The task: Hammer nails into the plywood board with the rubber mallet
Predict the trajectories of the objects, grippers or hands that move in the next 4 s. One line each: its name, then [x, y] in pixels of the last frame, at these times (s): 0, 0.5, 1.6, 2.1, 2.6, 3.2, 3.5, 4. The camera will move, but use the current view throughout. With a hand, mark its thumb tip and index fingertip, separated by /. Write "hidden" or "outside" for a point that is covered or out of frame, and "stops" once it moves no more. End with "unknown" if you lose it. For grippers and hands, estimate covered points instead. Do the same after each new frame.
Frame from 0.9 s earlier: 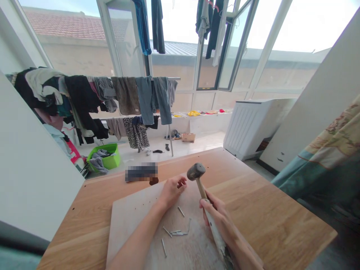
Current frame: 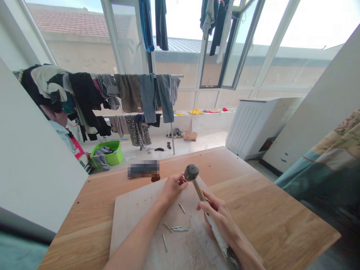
steel nail: [182, 208] [182, 208] [180, 189] [180, 182] [179, 183] [178, 182] [179, 183] [180, 187]
left hand: [186, 184]/[189, 181] [187, 187]/[185, 184] [178, 193]/[179, 193] [181, 183]/[183, 182] [179, 184]/[183, 183] [177, 186]/[181, 182] [181, 186]/[181, 179] [191, 223]/[200, 215]
right hand: [200, 203]/[193, 193] [202, 200]/[196, 195] [201, 199]/[200, 201] [201, 200]/[200, 204] [200, 203]/[197, 205] [196, 208]/[188, 198] [198, 205]/[192, 199] [205, 196]/[204, 202]

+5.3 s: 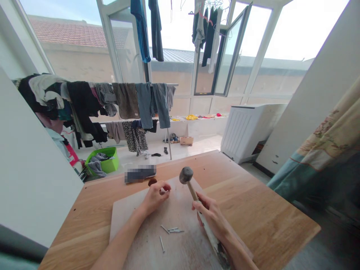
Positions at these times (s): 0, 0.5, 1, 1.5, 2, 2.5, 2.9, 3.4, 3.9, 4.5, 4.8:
rubber mallet: [199, 207] [189, 213] [187, 216] [190, 212] [191, 211] [190, 211] [190, 212] [180, 218] [185, 214] [188, 211] [187, 211]
steel nail: [165, 229] [165, 229] [165, 229] [165, 229] [160, 209] [157, 193] [159, 193] [157, 193] [161, 194] stops
steel nail: [173, 229] [173, 229] [173, 229] [173, 229] [173, 229] [173, 229] [173, 229] [173, 229] [173, 229] [166, 220] [150, 196]
left hand: [168, 192]/[171, 191] [168, 192]/[171, 182] [165, 194]/[169, 189] [167, 206]/[166, 198] [162, 235]/[164, 232] [155, 198]/[159, 199] [162, 196]/[164, 196] [161, 196]/[161, 197] [161, 200]/[159, 196] [160, 222]/[163, 219] [146, 202]/[150, 203]
right hand: [193, 201]/[193, 207] [185, 210]/[178, 202] [183, 214]/[176, 209] [186, 208]/[182, 209] [186, 207]/[182, 206] [186, 207]/[182, 206] [185, 208]/[184, 214] [175, 217]/[170, 215] [181, 212]/[176, 209] [183, 208]/[180, 209] [184, 208]/[180, 209]

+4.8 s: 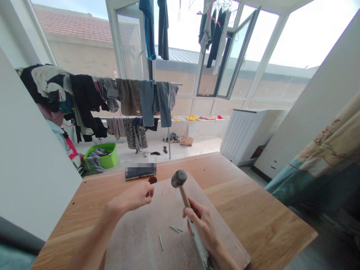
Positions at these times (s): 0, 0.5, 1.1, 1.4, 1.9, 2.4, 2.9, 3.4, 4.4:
rubber mallet: [188, 210] [188, 210] [188, 211] [181, 213] [171, 216] [183, 208] [185, 208] [184, 209] [180, 212]
steel nail: [174, 229] [174, 229] [174, 229] [174, 229] [174, 229] [174, 229] [170, 225] [145, 194] [148, 194]
left hand: [147, 200]/[150, 201] [155, 194]/[157, 197] [154, 196]/[157, 196] [155, 197]/[156, 194] [154, 197]/[156, 189] [153, 205]/[153, 202] [166, 227]/[168, 224] [142, 197]/[145, 198] [146, 199]/[148, 200]
right hand: [185, 207]/[181, 208] [185, 207]/[180, 207] [184, 209]/[181, 212] [176, 212]/[171, 211] [167, 217]/[161, 213] [179, 205]/[176, 211] [182, 203]/[180, 209] [180, 204]/[178, 212] [176, 208]/[174, 215]

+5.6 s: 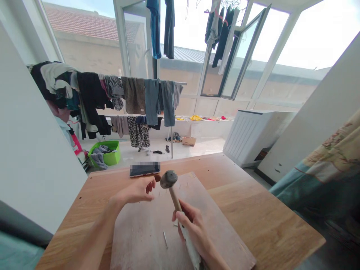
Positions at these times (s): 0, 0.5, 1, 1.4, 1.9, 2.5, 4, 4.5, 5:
rubber mallet: [180, 213] [190, 206] [187, 208] [185, 210] [184, 211] [181, 213] [161, 223] [167, 215] [178, 210]
steel nail: [176, 225] [181, 227] [147, 194] [144, 196] [145, 196] [146, 196] [142, 197] [145, 199] [145, 199]
steel nail: [165, 239] [165, 239] [165, 239] [165, 239] [165, 239] [165, 239] [165, 239] [165, 239] [148, 210]
left hand: [151, 197]/[153, 191] [175, 232]/[176, 230] [145, 197]/[146, 199] [144, 199]/[146, 201] [143, 200]/[145, 201] [145, 200]/[146, 200] [144, 201]/[145, 199] [144, 203]/[145, 196] [160, 247]/[164, 246]
right hand: [177, 211]/[170, 202] [189, 200]/[184, 205] [184, 203]/[181, 210] [183, 205]/[179, 212] [181, 206]/[176, 204] [177, 209]/[174, 214] [156, 226]/[149, 220] [163, 214]/[158, 211] [174, 203]/[172, 208]

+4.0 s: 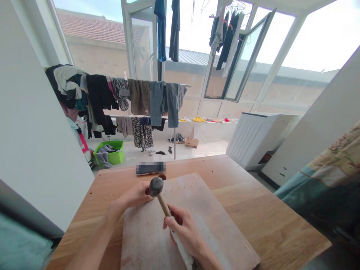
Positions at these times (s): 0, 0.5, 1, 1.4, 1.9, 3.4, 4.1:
rubber mallet: [169, 218] [175, 211] [186, 207] [180, 210] [173, 214] [165, 222] [173, 217]
steel nail: [172, 235] [172, 235] [156, 206] [145, 188] [143, 191] [143, 195] [145, 195]
left hand: [152, 198]/[152, 196] [152, 199]/[153, 193] [168, 241]/[172, 241] [147, 195]/[151, 192] [145, 196]/[146, 195] [142, 200]/[146, 195] [145, 201]/[148, 193]
right hand: [165, 220]/[158, 215] [172, 209]/[166, 207] [182, 200]/[179, 205] [176, 204]/[173, 209] [168, 212]/[163, 205] [161, 225]/[155, 225] [172, 215]/[164, 202]

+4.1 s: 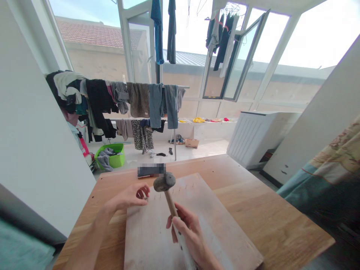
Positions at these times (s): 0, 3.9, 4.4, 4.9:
rubber mallet: [175, 219] [212, 218] stops
steel nail: [147, 197] [166, 189] stops
left hand: [147, 203]/[150, 195] [168, 205]/[168, 195] [129, 192]/[131, 187] [165, 184]/[166, 180]

